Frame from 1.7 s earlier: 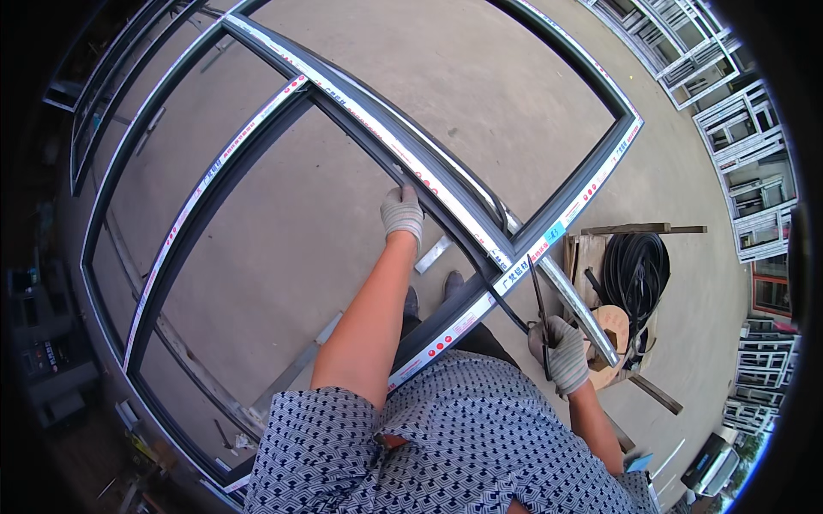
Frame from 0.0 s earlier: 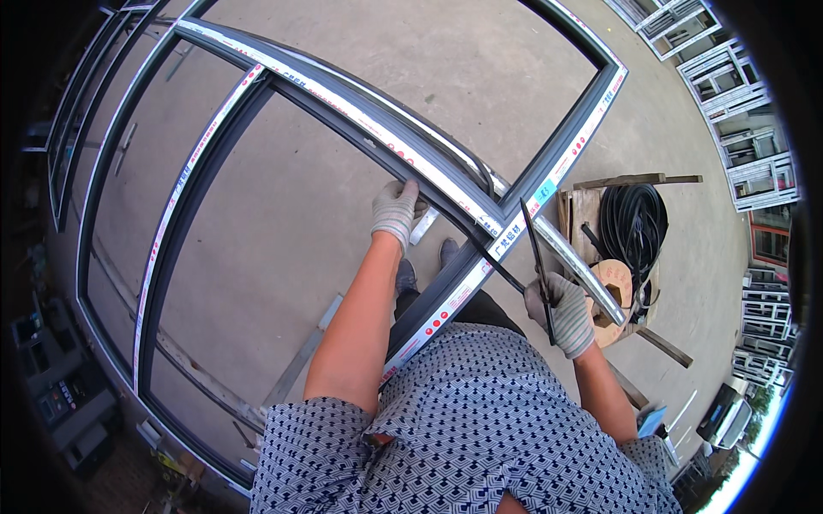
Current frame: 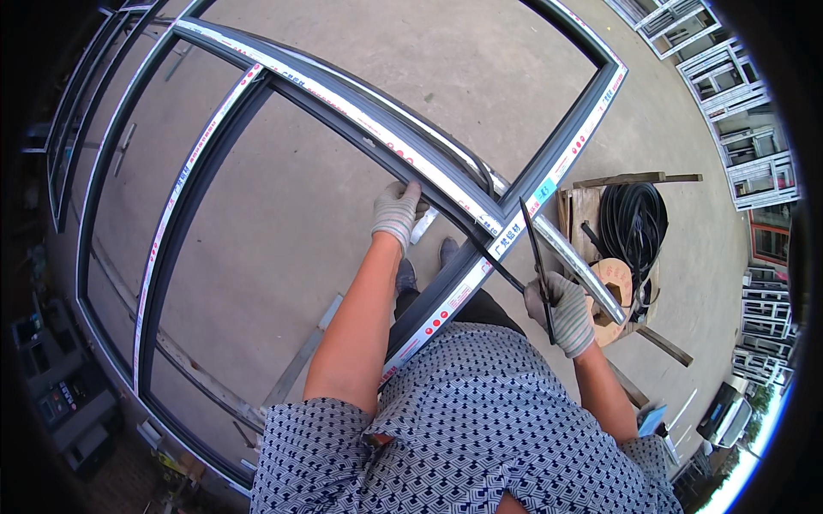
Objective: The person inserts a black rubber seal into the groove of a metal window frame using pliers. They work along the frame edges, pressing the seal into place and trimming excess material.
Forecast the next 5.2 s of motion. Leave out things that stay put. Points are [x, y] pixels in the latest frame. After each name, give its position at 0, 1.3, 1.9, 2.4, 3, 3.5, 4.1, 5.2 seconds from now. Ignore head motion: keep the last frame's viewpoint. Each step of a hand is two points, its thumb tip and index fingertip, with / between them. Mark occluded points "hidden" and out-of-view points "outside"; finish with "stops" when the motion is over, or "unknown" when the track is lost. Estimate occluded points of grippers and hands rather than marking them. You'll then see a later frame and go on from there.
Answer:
large metal scissors: [541, 274] [535, 275] [536, 266] [538, 259] [534, 260] [515, 263] [463, 235] [469, 229]
black rubber seal strip: [507, 275] [503, 275] [505, 269] [509, 264] [506, 265] [479, 271] [442, 248] [457, 243]
left hand: [415, 181]/[419, 188] [443, 207]/[444, 215] [458, 214]/[458, 219] [467, 224]/[467, 227] [472, 236]/[461, 236] [345, 152]/[348, 159] [278, 109]/[289, 118] [452, 224]/[454, 231]
right hand: [528, 293]/[533, 299] [523, 294]/[527, 299] [524, 287]/[528, 293] [525, 280]/[529, 284] [519, 282]/[523, 286] [500, 292]/[505, 298] [450, 258]/[455, 266] [463, 251]/[469, 251]

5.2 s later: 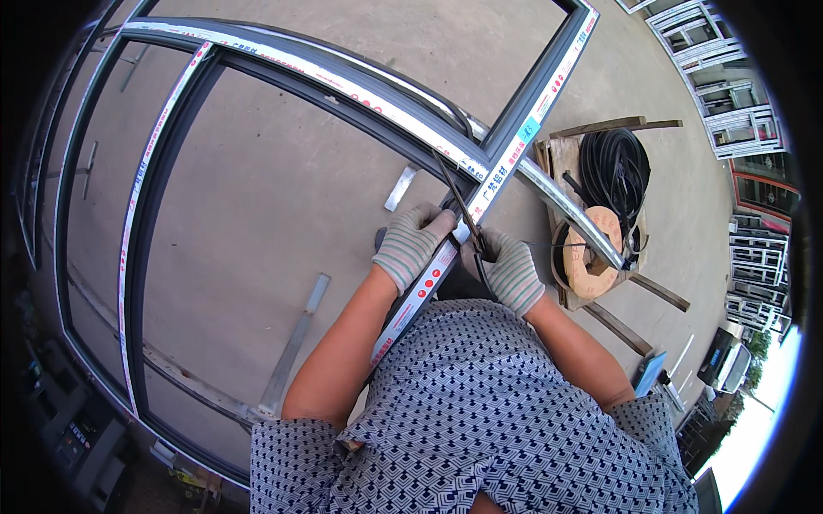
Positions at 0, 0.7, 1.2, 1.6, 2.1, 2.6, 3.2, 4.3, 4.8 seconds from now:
large metal scissors: [469, 222] [508, 232] [515, 231] [521, 230] [529, 226] [525, 241] [538, 237] stops
black rubber seal strip: [455, 240] [447, 265] [461, 261] [467, 261] [469, 265] [466, 263] [473, 259] stops
left hand: [449, 218]/[450, 224] [442, 235]/[444, 227] [473, 220]/[458, 225] [476, 217]/[462, 223] [475, 220]/[467, 226] [466, 215]/[459, 220] [479, 214]/[473, 215] [485, 214]/[478, 215] [486, 212]/[480, 214]
right hand: [465, 250]/[470, 249] [507, 256]/[510, 255] [512, 256]/[517, 253] [516, 251]/[521, 250] [525, 246]/[528, 247] [531, 260]/[548, 282] [544, 249]/[573, 282] [544, 253]/[572, 290] [537, 251]/[562, 286]

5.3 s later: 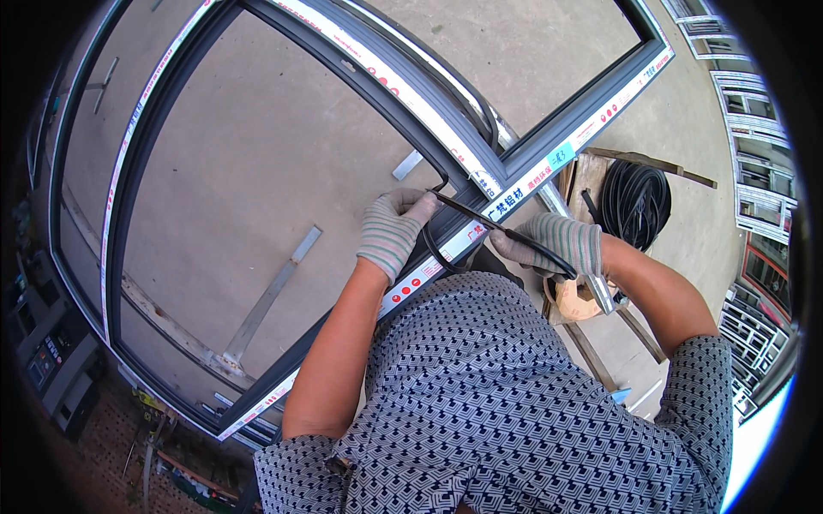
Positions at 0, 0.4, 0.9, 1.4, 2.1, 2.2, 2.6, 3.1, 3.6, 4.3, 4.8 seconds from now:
large metal scissors: [495, 226] [496, 227] [495, 227] [469, 185] [541, 68] [518, 63] [442, 46] [419, 51] [403, 38] [396, 26] [398, 21]
black rubber seal strip: [435, 252] [437, 252] [435, 253] [453, 219] [519, 138] [498, 124] [441, 109] [422, 109] [411, 102] [401, 89] [402, 83]
left hand: [431, 198]/[429, 201] [431, 210]/[424, 204] [428, 210]/[421, 205] [442, 205]/[439, 202] [426, 202]/[408, 204] [422, 207]/[401, 207] [397, 198]/[384, 205] [388, 188]/[379, 201] [317, 162]/[322, 184] [388, 181]/[376, 187] [357, 169]/[361, 183]
right hand: [491, 243]/[534, 272] [495, 244]/[532, 269] [493, 244]/[531, 265] [463, 226]/[471, 222] [517, 95]/[526, 87] [497, 89]/[514, 74] [449, 79]/[459, 51] [430, 79]/[438, 56] [420, 71]/[424, 41] [412, 56]/[418, 27] [410, 47]/[419, 22]

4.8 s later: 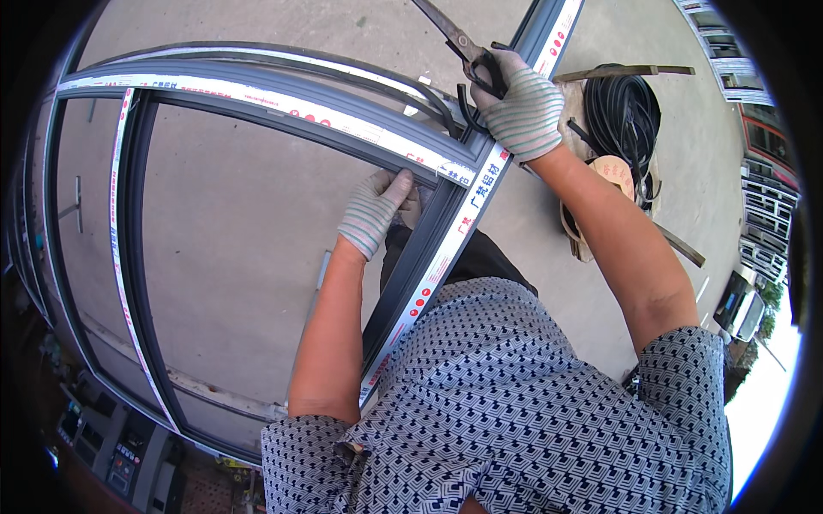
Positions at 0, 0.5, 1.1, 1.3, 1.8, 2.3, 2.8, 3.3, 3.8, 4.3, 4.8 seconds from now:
large metal scissors: [469, 51] [483, 49] [358, 20] [330, 74] [370, 140] [511, 202] [554, 197] [540, 219] [628, 264] [778, 215] hidden
black rubber seal strip: [464, 109] [477, 104] [357, 54] [317, 129] [343, 147] [340, 236] [387, 226] [538, 265] [526, 271] [710, 210] [717, 223]
left hand: [411, 176]/[413, 189] [442, 180]/[434, 183] [297, 169]/[304, 169] [272, 163]/[284, 156] [319, 120]/[336, 128] [113, 271]/[121, 261] [133, 185]/[148, 172] [551, 278]/[523, 281] [125, 249]/[145, 249] [132, 305]/[151, 297] [123, 349]/[135, 333]
right hand: [476, 78]/[488, 56] [489, 79]/[500, 52] [347, 44]/[359, 29] [314, 109]/[324, 98] [366, 171]/[375, 160] [528, 233]/[532, 218] [550, 224]/[553, 214] [552, 260]/[553, 243] [625, 283]/[629, 277] [783, 200]/[784, 207] unknown

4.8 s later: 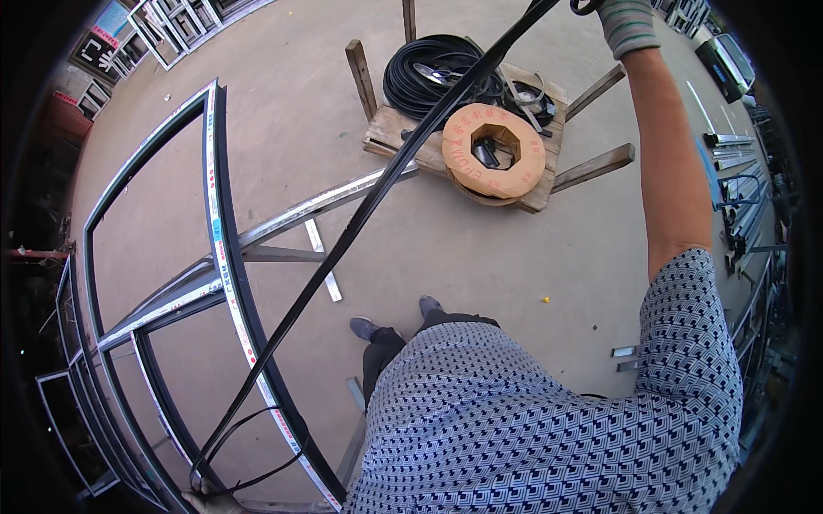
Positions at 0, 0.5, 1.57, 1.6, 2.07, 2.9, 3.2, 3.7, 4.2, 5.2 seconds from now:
large metal scissors: [585, 5] [557, 91] [471, 322] [471, 325] [456, 330] [451, 336] stops
black rubber seal strip: [354, 227] [321, 312] [296, 356] [297, 357] [300, 359] [299, 353] [298, 354] [293, 356] [299, 353] [298, 343]
left hand: [183, 491]/[188, 483] [178, 432]/[190, 432] [243, 338]/[253, 336] [245, 339]/[254, 336] [252, 342]/[252, 339] [255, 341]/[260, 341] [252, 340]/[260, 340] [243, 341]/[252, 341] [253, 351]/[259, 349] [252, 344]/[260, 346]
right hand: outside [532, 110]/[537, 108] [468, 335]/[476, 334] [468, 338]/[476, 336] [452, 342]/[463, 340] [447, 346]/[458, 345] [447, 348]/[457, 347] stops

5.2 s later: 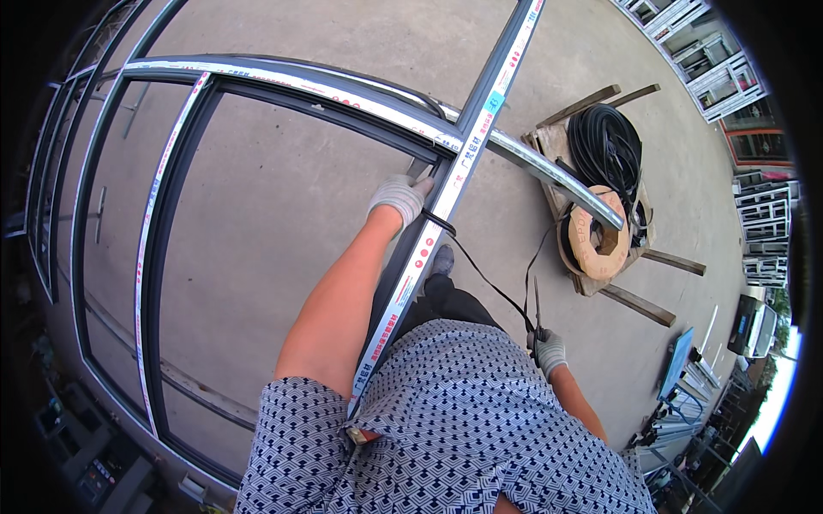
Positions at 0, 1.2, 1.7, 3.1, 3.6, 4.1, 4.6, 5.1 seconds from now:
large metal scissors: [538, 328] [529, 328] [556, 314] [532, 322] stops
black rubber seal strip: [442, 224] [420, 235] [465, 219] [428, 232] [442, 229] [443, 233] [442, 236] [437, 254]
left hand: [428, 182]/[411, 189] [416, 169]/[410, 179] [465, 151]/[460, 159] [424, 165]/[414, 173] [431, 197]/[423, 199] [431, 205]/[422, 205] [428, 210]/[418, 206] [428, 226]/[419, 220]
right hand: [530, 334]/[531, 339] [521, 334]/[523, 339] [550, 321]/[549, 328] [524, 328]/[525, 333] stops

